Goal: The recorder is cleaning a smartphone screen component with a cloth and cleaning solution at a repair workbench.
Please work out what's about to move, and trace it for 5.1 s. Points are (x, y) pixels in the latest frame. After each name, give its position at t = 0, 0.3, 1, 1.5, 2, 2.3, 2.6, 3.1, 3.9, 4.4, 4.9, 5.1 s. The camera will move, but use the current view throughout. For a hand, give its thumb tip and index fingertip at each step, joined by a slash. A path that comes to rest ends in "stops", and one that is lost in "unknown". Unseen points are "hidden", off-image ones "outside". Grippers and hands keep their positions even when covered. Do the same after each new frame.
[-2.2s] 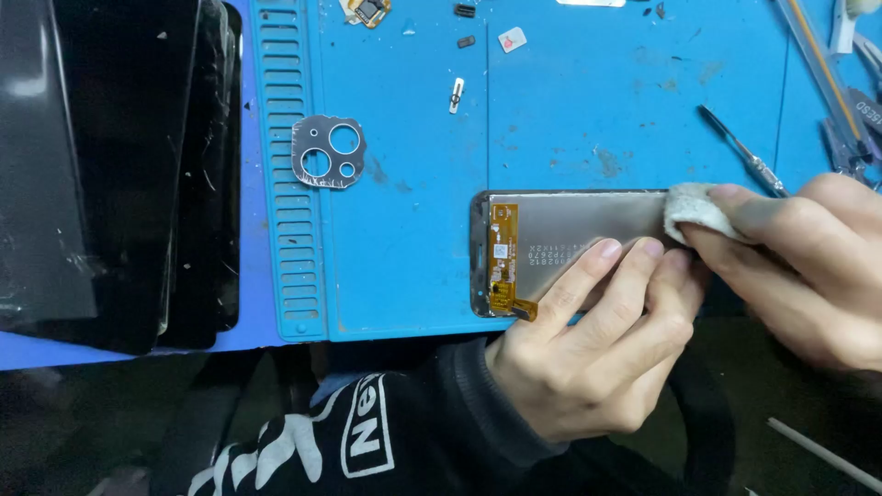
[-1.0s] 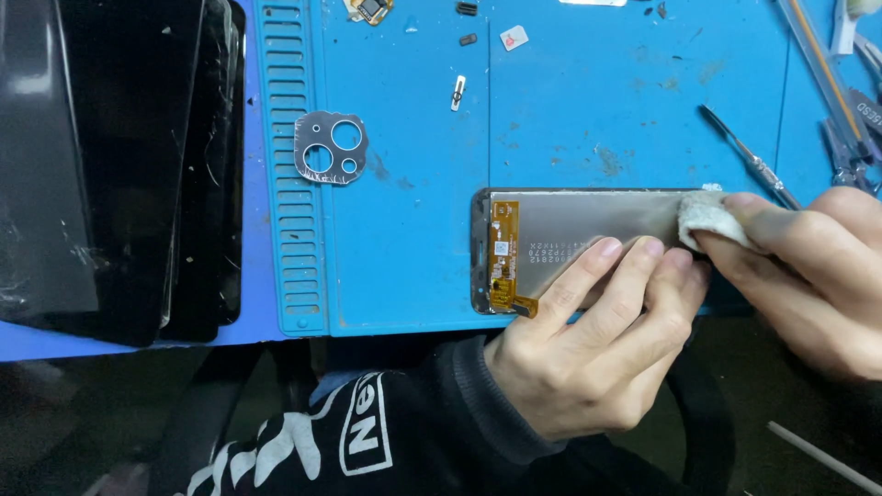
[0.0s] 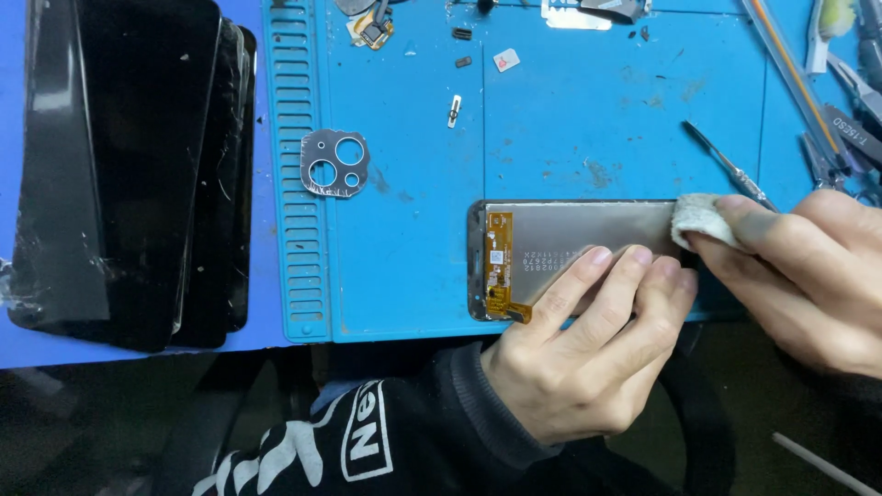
white-grey cleaning cloth: (699, 222) (691, 221) (697, 223) (690, 226) (674, 214) (686, 223) (692, 223) (859, 331) outside outside outside outside
left hand: (657, 328)/(684, 266) (655, 328)/(680, 265) (651, 329)/(681, 268) (651, 333)/(680, 269) (657, 335)/(675, 270) (660, 334)/(683, 270) (662, 337)/(684, 274) (687, 351)/(738, 294) outside outside outside outside
right hand: (741, 256)/(696, 227) (739, 255)/(684, 228) (733, 265)/(693, 231) (728, 264)/(680, 234) (729, 253)/(672, 221) (730, 260)/(683, 232) (743, 268)/(690, 232) (853, 341)/(850, 299) outside unknown

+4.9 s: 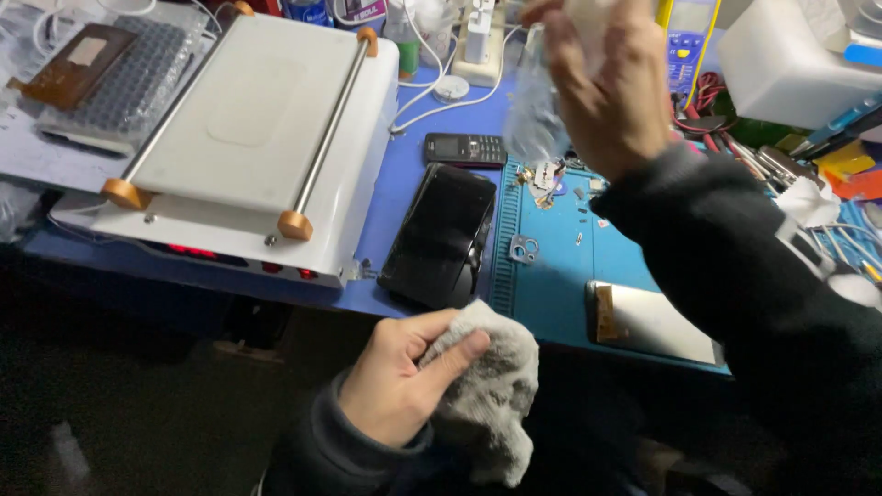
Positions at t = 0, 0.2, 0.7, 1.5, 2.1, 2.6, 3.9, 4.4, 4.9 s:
white-grey cleaning cloth: (489, 379) (471, 356) (472, 380) (463, 349) (511, 357) (613, 423) (654, 405) (664, 388) (715, 398)
clear plastic spray bottle: (551, 85) (635, 347) (575, 439) (495, 70) (493, 81) stops
left hand: (485, 343)/(504, 337) (463, 319)/(490, 317) (465, 337)/(500, 336) (465, 328)/(482, 323) (508, 366)/(518, 352) (619, 434)/(608, 399) (657, 394)/(649, 365) (649, 354)/(631, 313) (683, 403)/(678, 375)
right hand: (552, 24)/(558, 12) (671, 348)/(600, 295) (586, 431)/(534, 391) (503, 16)/(491, 19) (564, 280)/(546, 210) (620, 467)/(616, 446) (697, 378)/(660, 376) (715, 401)/(696, 428) (710, 419)/(697, 404)

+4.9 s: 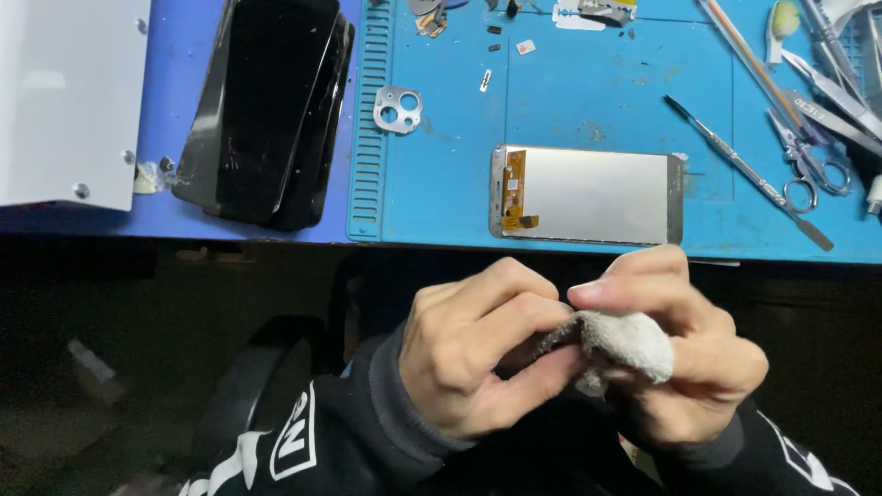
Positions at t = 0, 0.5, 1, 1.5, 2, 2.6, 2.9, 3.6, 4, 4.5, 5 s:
white-grey cleaning cloth: (620, 344) (610, 342) (655, 328) (753, 239) (732, 219) (689, 248) (686, 237) (677, 246) (675, 246) (645, 232) (653, 229)
left hand: (574, 355)/(566, 321) (582, 327)/(580, 306) (595, 344)/(599, 319) (615, 340)/(638, 332) (635, 276)/(659, 226) (636, 280)/(644, 243) (629, 281)/(640, 244) (628, 290)/(643, 246) (630, 306)/(652, 267) (633, 286)/(647, 266) (634, 290)/(647, 264)
right hand: (614, 367)/(600, 347) (606, 359)/(599, 306) (664, 352)/(667, 318) (733, 267)/(751, 240) (736, 243)/(724, 216) (760, 266)/(702, 247) (728, 262)/(678, 233) (729, 292)/(674, 261) (726, 280)/(676, 242) (693, 263)/(663, 229) (706, 271)/(660, 223)

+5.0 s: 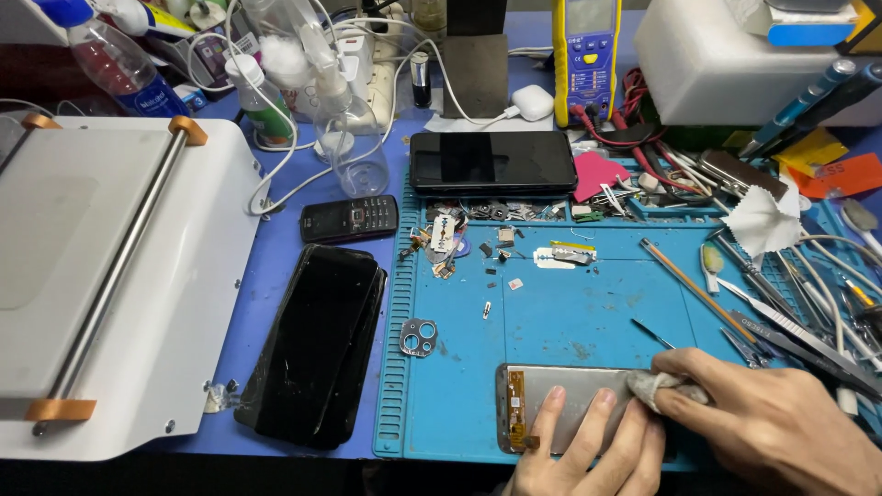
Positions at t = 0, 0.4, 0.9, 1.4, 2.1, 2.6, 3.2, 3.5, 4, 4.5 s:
white-grey cleaning cloth: (653, 389) (642, 384) (651, 383) (656, 387) (640, 383) (651, 387) (647, 384) (646, 384) (646, 383) (630, 379)
right hand: (711, 427)/(657, 383) (699, 424)/(654, 384) (702, 415)/(656, 378) (690, 415)/(655, 382) (685, 412)/(648, 378) (688, 412)/(649, 380) (683, 409)/(646, 378) (681, 409)/(648, 380) (685, 414)/(645, 379) (677, 413)/(635, 376)

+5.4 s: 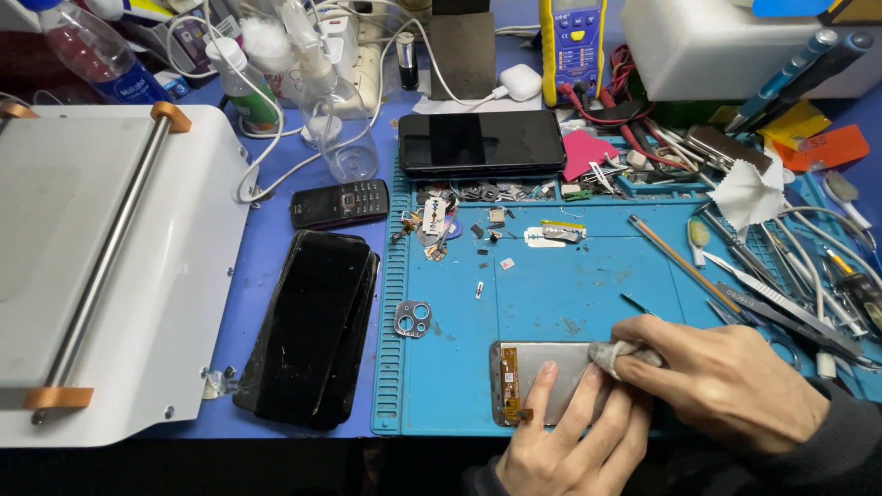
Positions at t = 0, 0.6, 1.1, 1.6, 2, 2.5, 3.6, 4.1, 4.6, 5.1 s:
white-grey cleaning cloth: (615, 357) (610, 356) (612, 356) (627, 357) (615, 358) (643, 362) (609, 362) (626, 361) (651, 371) (669, 382)
left hand: (625, 428)/(632, 399) (625, 430)/(631, 400) (624, 426)/(628, 399) (621, 426)/(634, 391) (629, 427)/(635, 394) (632, 445)/(640, 398) (627, 440)/(631, 407) (627, 437)/(631, 400) (617, 436)/(623, 398) (629, 436)/(631, 399)
right hand: (661, 388)/(619, 352) (652, 383)/(615, 351) (656, 383)/(621, 353) (663, 387)/(626, 355) (657, 385)/(621, 354) (682, 394)/(634, 358) (650, 390)/(615, 359) (664, 390)/(626, 360) (686, 394)/(645, 365) (732, 413)/(683, 382)

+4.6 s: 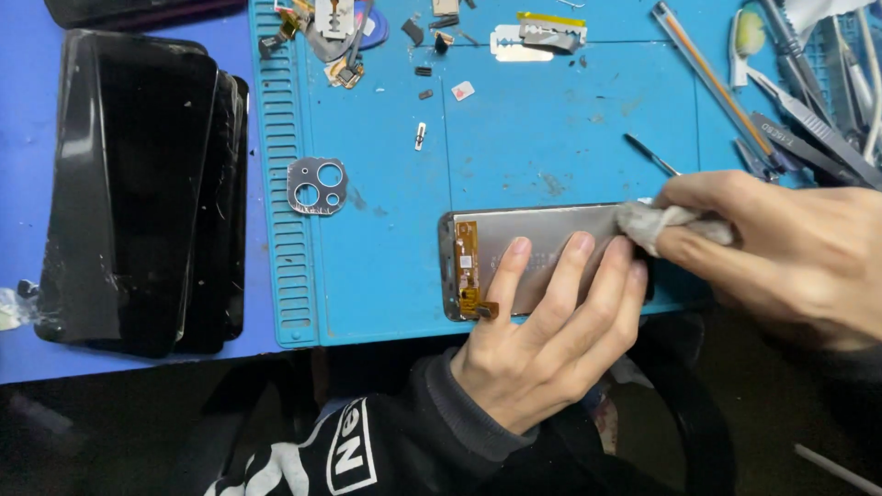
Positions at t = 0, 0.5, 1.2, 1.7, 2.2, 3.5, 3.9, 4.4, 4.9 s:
white-grey cleaning cloth: (653, 225) (650, 224) (657, 238) (641, 232) (633, 230) (613, 233) (619, 237) stops
right hand: (691, 253)/(649, 219) (715, 258)/(668, 224) (716, 257)/(660, 232) (696, 276)/(637, 238) (692, 251)/(642, 225) (655, 264)/(611, 237) (659, 265)/(630, 240) (656, 258)/(622, 234) (656, 259)/(622, 235)

